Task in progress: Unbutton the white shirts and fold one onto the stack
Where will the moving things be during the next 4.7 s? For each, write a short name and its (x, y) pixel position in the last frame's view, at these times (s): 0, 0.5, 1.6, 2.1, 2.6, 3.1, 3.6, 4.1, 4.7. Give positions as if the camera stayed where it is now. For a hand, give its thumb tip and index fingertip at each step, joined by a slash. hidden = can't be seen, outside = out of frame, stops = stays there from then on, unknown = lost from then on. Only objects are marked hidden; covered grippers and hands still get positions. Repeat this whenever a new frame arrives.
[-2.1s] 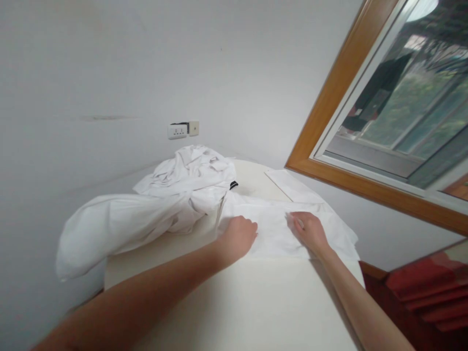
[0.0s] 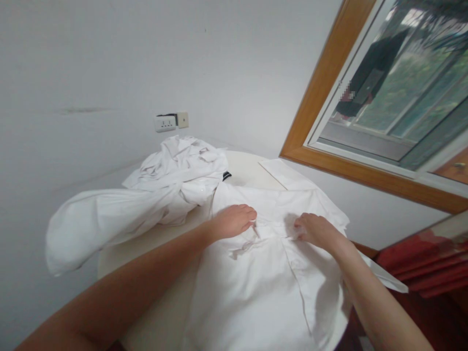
white button-up shirt: (267, 265) (273, 263) (254, 260) (253, 246) (254, 259) (249, 257) (247, 252) (247, 253) (247, 260)
left hand: (254, 224)/(254, 223) (249, 192)/(250, 195) (239, 201)/(246, 191) (238, 150)/(241, 143) (251, 213)/(247, 210) (221, 218)/(216, 220) (136, 159)/(130, 159) (248, 205)/(247, 201) (228, 203)/(228, 207)
right hand: (303, 234)/(297, 229) (305, 212)/(304, 212) (287, 218)/(278, 213) (296, 240)/(283, 246) (287, 214)/(277, 211) (283, 201)/(287, 203) (324, 173)/(322, 173) (256, 201)/(251, 195) (266, 213)/(266, 204)

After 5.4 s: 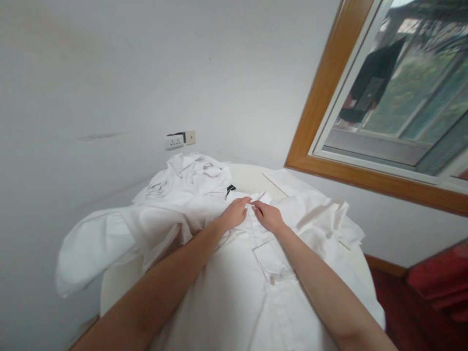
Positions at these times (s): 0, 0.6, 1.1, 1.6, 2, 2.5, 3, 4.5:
left hand: (244, 209)/(252, 200) (249, 206)/(254, 205) (252, 209)/(253, 207) (254, 209)/(253, 208) (253, 206)/(251, 208) (246, 201)/(249, 200) (259, 213)/(260, 217) (261, 218)/(260, 218)
right hand: (255, 209)/(252, 204) (259, 206)/(257, 204) (258, 206)/(256, 204) (257, 208)/(254, 205) (256, 208)/(253, 205) (261, 201)/(262, 201) (268, 193)/(268, 193) (265, 191)/(267, 194)

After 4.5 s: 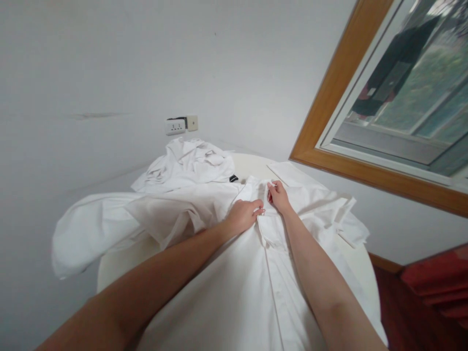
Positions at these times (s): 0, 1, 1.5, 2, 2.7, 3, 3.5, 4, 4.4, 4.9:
right hand: (268, 183)/(271, 186) (267, 183)/(270, 186) (267, 184)/(269, 186) (266, 184)/(269, 186) (266, 184)/(269, 187) (266, 185)/(269, 187) (272, 180)/(274, 191) (272, 181)/(275, 192) (283, 179)/(283, 185) (285, 180)/(288, 188)

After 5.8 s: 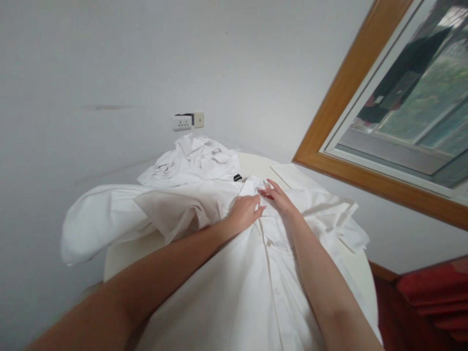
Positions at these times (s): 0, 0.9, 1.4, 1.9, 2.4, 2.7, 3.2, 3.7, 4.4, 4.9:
left hand: (265, 208)/(259, 206) (251, 191)/(252, 185) (252, 195)/(253, 191) (253, 196)/(254, 191) (259, 208)/(262, 208) (260, 210)/(262, 208) (260, 213)/(263, 210) (261, 214)/(262, 212) stops
right hand: (265, 188)/(265, 181) (269, 234)/(264, 218) (294, 209)/(293, 205) (262, 217)/(261, 219) (270, 202)/(268, 208) (268, 202)/(267, 207) (267, 204)/(267, 209) (266, 206)/(268, 214) (264, 211)/(267, 223) (265, 213)/(266, 219)

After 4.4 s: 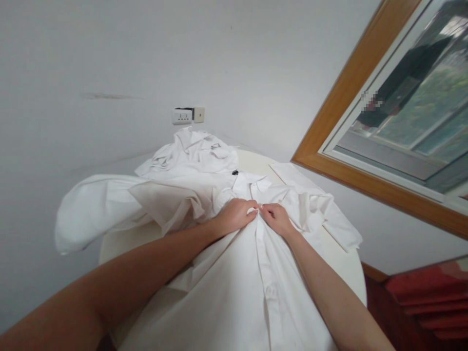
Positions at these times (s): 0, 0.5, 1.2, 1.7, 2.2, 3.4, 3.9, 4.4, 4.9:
left hand: (256, 211)/(258, 209) (256, 209)/(256, 208) (255, 209)/(256, 208) (256, 209)/(256, 210) (260, 209)/(252, 200) (251, 209)/(260, 200) (255, 208)/(263, 204) stops
right hand: (261, 207)/(263, 219) (261, 210)/(262, 215) (262, 218)/(255, 207) (262, 215)/(258, 212) (272, 206)/(272, 206) (265, 204)/(261, 202) stops

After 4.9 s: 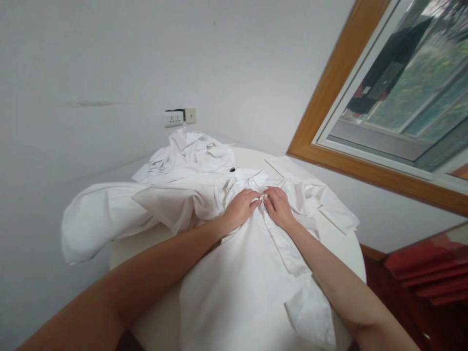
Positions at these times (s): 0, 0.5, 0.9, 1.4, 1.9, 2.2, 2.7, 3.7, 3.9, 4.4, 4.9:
left hand: (260, 201)/(264, 199) (260, 200)/(263, 198) (260, 200)/(263, 198) (260, 200)/(262, 198) (261, 202)/(263, 200) (261, 201)/(263, 199) (259, 201)/(261, 201) (259, 201)/(258, 203) (260, 203)/(258, 205) (258, 205)/(259, 207) (253, 197)/(253, 202)
right hand: (266, 198)/(262, 196) (266, 198)/(261, 196) (266, 201)/(260, 196) (265, 202)/(259, 198) (265, 203)/(260, 198) (265, 203)/(260, 199) (265, 203)/(261, 202) (263, 207)/(256, 198) (261, 206)/(257, 202) (261, 207)/(259, 206) (264, 202)/(265, 203)

